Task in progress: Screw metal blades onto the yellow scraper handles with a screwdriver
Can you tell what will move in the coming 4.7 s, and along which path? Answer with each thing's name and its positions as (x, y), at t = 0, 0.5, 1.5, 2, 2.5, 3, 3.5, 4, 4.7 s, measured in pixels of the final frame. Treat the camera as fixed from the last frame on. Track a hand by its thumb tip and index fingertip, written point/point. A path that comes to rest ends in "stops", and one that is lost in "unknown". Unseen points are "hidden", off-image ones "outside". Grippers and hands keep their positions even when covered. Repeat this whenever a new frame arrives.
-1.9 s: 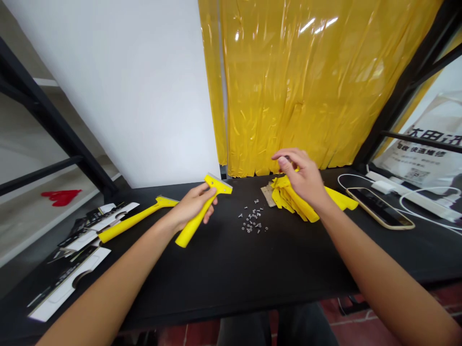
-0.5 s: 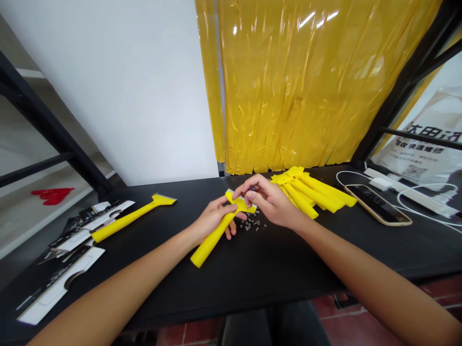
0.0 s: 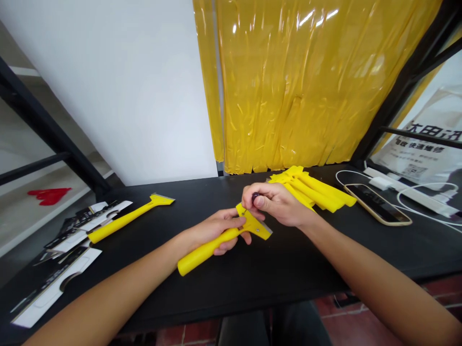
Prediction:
small dark-handled screwdriver: (255, 198) (252, 196) (252, 192) (250, 191) (251, 192) (252, 187) stops
yellow plastic clamp plate: (253, 224) (248, 212) (252, 216) (251, 214) (250, 212) (250, 211) (249, 212) stops
metal scraper blade: (261, 224) (251, 208) (256, 211) (254, 209) (254, 207) (253, 206) (253, 207) stops
left hand: (247, 218)/(255, 220) (243, 209)/(248, 208) (247, 216)/(249, 210) (245, 213)/(248, 207) (245, 211)/(249, 205) (244, 210)/(247, 206) (244, 211)/(247, 205) (244, 212)/(247, 206) (247, 213)/(248, 210)
right hand: (254, 200)/(249, 209) (253, 186)/(248, 195) (249, 186)/(246, 190) (250, 185)/(247, 185) (251, 185)/(248, 184) (254, 183)/(250, 183) (247, 192)/(244, 187) (250, 188)/(248, 182) (254, 181)/(245, 180)

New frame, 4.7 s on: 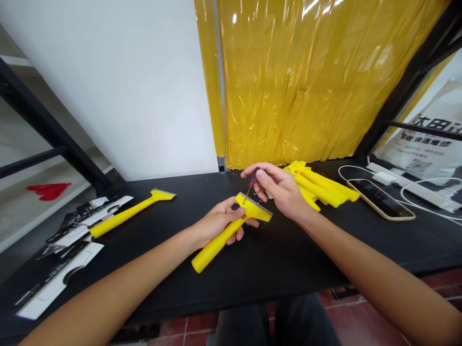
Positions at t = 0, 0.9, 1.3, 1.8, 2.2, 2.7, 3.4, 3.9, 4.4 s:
yellow scraper handle: (229, 231) (222, 229) (222, 229) (221, 229) (221, 234) (218, 229) stops
small dark-handled screwdriver: (252, 182) (262, 176) (258, 179) (250, 185) (255, 191) (255, 184) stops
yellow plastic clamp plate: (253, 210) (237, 198) (237, 197) (236, 197) (244, 208) (238, 200) (236, 200) stops
metal scraper blade: (256, 205) (240, 192) (239, 192) (236, 191) (245, 202) (239, 194) (238, 194) stops
left hand: (249, 208)/(249, 205) (244, 205)/(240, 211) (244, 204)/(236, 211) (244, 204)/(236, 212) (248, 214)/(238, 223) (242, 206)/(239, 212) (242, 206)/(235, 214) (240, 205)/(231, 216) (240, 204)/(233, 212)
right hand: (257, 174)/(247, 174) (276, 159)/(266, 162) (262, 171)/(254, 173) (252, 184)/(242, 183) (256, 186)/(250, 196) (259, 174)/(244, 173) (260, 169)/(249, 177) (257, 175)/(251, 170) (252, 181)/(252, 180)

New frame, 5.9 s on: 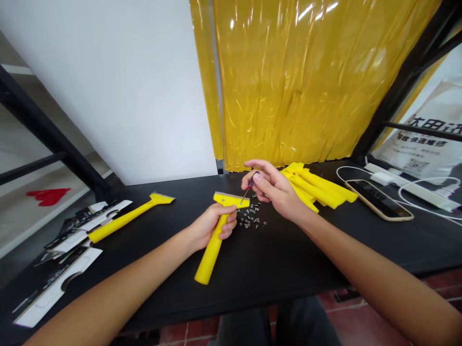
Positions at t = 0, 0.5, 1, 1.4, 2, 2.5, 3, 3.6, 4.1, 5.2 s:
yellow scraper handle: (217, 235) (217, 235) (217, 235) (218, 235) (218, 236) (218, 236) (218, 236) (219, 236) (219, 236) (202, 214)
small dark-handled screwdriver: (251, 183) (253, 184) (254, 183) (252, 182) (250, 183) (248, 182) (253, 183) (251, 182) (251, 183) (273, 169)
yellow plastic clamp plate: (231, 201) (231, 202) (231, 201) (231, 201) (230, 201) (231, 201) (231, 202) (232, 202) (232, 202) (219, 189)
metal scraper blade: (232, 195) (232, 196) (232, 196) (232, 195) (232, 195) (232, 195) (232, 196) (233, 197) (234, 198) (222, 182)
left hand: (238, 208)/(230, 217) (238, 208)/(231, 217) (238, 207)/(230, 218) (239, 208)/(231, 218) (239, 208)/(230, 219) (239, 207)/(230, 221) (239, 208)/(230, 220) (240, 210)/(232, 217) (240, 210)/(233, 216) (224, 197)/(224, 206)
right hand: (254, 177)/(246, 170) (252, 178)/(247, 174) (248, 183)/(249, 174) (250, 180)/(243, 171) (248, 185)/(245, 178) (249, 183)/(245, 174) (249, 184)/(250, 179) (253, 178)/(249, 172) (250, 179)/(249, 175) (265, 173)/(260, 171)

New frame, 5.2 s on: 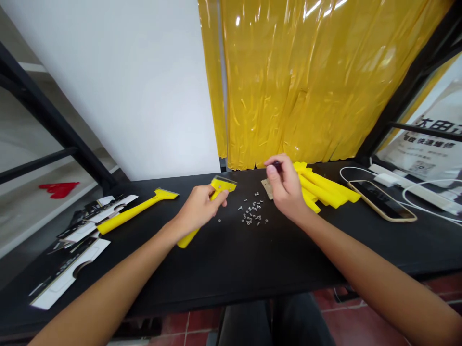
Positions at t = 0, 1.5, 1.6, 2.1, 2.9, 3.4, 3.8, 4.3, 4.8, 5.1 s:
small dark-handled screwdriver: (276, 166) (255, 195) (253, 197) (251, 196) hidden hidden hidden hidden hidden hidden
yellow plastic clamp plate: (223, 185) (240, 202) (240, 204) (239, 203) (239, 207) (240, 208) (241, 206) (237, 206) (276, 169) (275, 182)
metal scraper blade: (226, 179) (246, 200) (246, 202) (245, 201) (245, 206) (247, 206) (247, 206) (246, 207) (244, 205) (242, 204)
left hand: (227, 194)/(228, 203) (229, 207)/(232, 195) (227, 207)/(232, 195) (227, 207)/(230, 200) (226, 208)/(228, 206) (227, 209)/(228, 209) (227, 208)/(229, 207) (229, 211)/(232, 193) (227, 210)/(237, 199) (227, 210)/(237, 198)
right hand: (269, 170)/(264, 168) (243, 220)/(236, 184) (244, 225)/(234, 186) (242, 225)/(234, 185) (241, 229)/(234, 186) (242, 229)/(235, 189) (242, 225)/(236, 186) (241, 229)/(233, 187) (272, 180)/(276, 157) (273, 195)/(273, 174)

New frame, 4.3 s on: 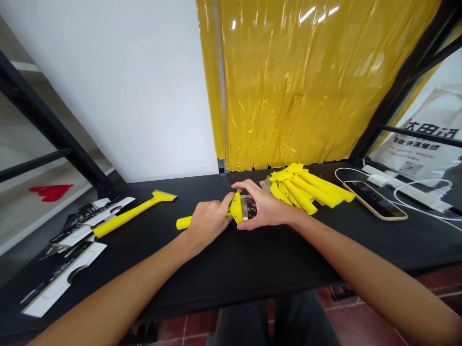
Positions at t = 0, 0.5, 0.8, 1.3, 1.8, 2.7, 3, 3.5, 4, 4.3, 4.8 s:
yellow scraper handle: (211, 215) (210, 215) (210, 214) (209, 214) (211, 216) (209, 213) (203, 194) (240, 173) (308, 177) (310, 180) (312, 181)
yellow scraper handle: (135, 211) (135, 211) (135, 211) (135, 211) (135, 211) (135, 211) (135, 211) (135, 211) (136, 211) (143, 210) (185, 202)
small dark-handled screwdriver: hidden hidden hidden (259, 195) (261, 196) (273, 180) (256, 199) (261, 186) (309, 169) (312, 170) (313, 169)
yellow plastic clamp plate: (236, 207) (273, 170) (273, 183) hidden hidden (265, 191) stops
metal scraper blade: (244, 208) (242, 206) (241, 205) (240, 205) (245, 203) (268, 186) stops
left hand: (228, 212)/(231, 194) (226, 211)/(236, 200) (226, 211)/(236, 199) (226, 209)/(234, 200) (228, 210)/(238, 201) (229, 207)/(237, 198) (206, 175)/(211, 184) (205, 173)/(210, 169) (165, 201)/(169, 188) (168, 202)/(175, 192) (199, 187)/(201, 183)
right hand: (240, 229)/(232, 188) (270, 181)/(273, 158) (271, 195)/(270, 175) (253, 208)/(243, 192) (249, 198)/(242, 201) (269, 183)/(271, 185) (239, 203)/(238, 200) (248, 193)/(244, 181) (300, 176)/(307, 176) (302, 178)/(309, 176) (299, 174)/(311, 177)

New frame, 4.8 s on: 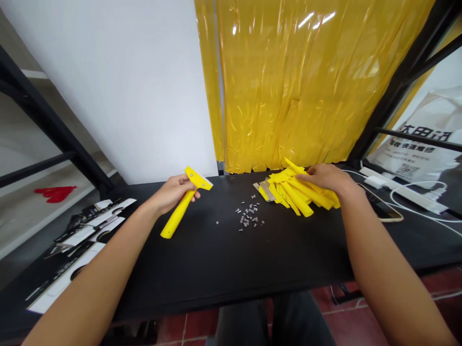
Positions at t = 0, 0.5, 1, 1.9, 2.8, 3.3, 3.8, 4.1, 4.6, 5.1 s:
yellow scraper handle: (184, 204) (194, 217) (196, 217) (208, 227) (213, 232) (210, 234) (221, 233) (221, 231) (217, 227) (212, 227)
small dark-handled screwdriver: (310, 171) (322, 144) (285, 165) (250, 191) (250, 191) (246, 196) (253, 189) (257, 187) (254, 191) (250, 193)
left hand: (198, 189)/(201, 185) (222, 204)/(217, 196) (225, 198)/(215, 180) (226, 199)/(227, 207) (227, 203)/(225, 214) (225, 205)/(222, 214) (234, 203)/(237, 207) (241, 207)/(238, 214) (239, 203)/(230, 216) (238, 205)/(227, 217)
right hand: (296, 176)/(309, 179) (314, 143)/(308, 140) (278, 164)/(272, 162) (247, 195)/(244, 194) (247, 192)/(244, 194) (241, 201)/(238, 203) (246, 191)/(245, 195) (248, 187)/(247, 183) (245, 195)/(258, 191) (247, 199)/(241, 196)

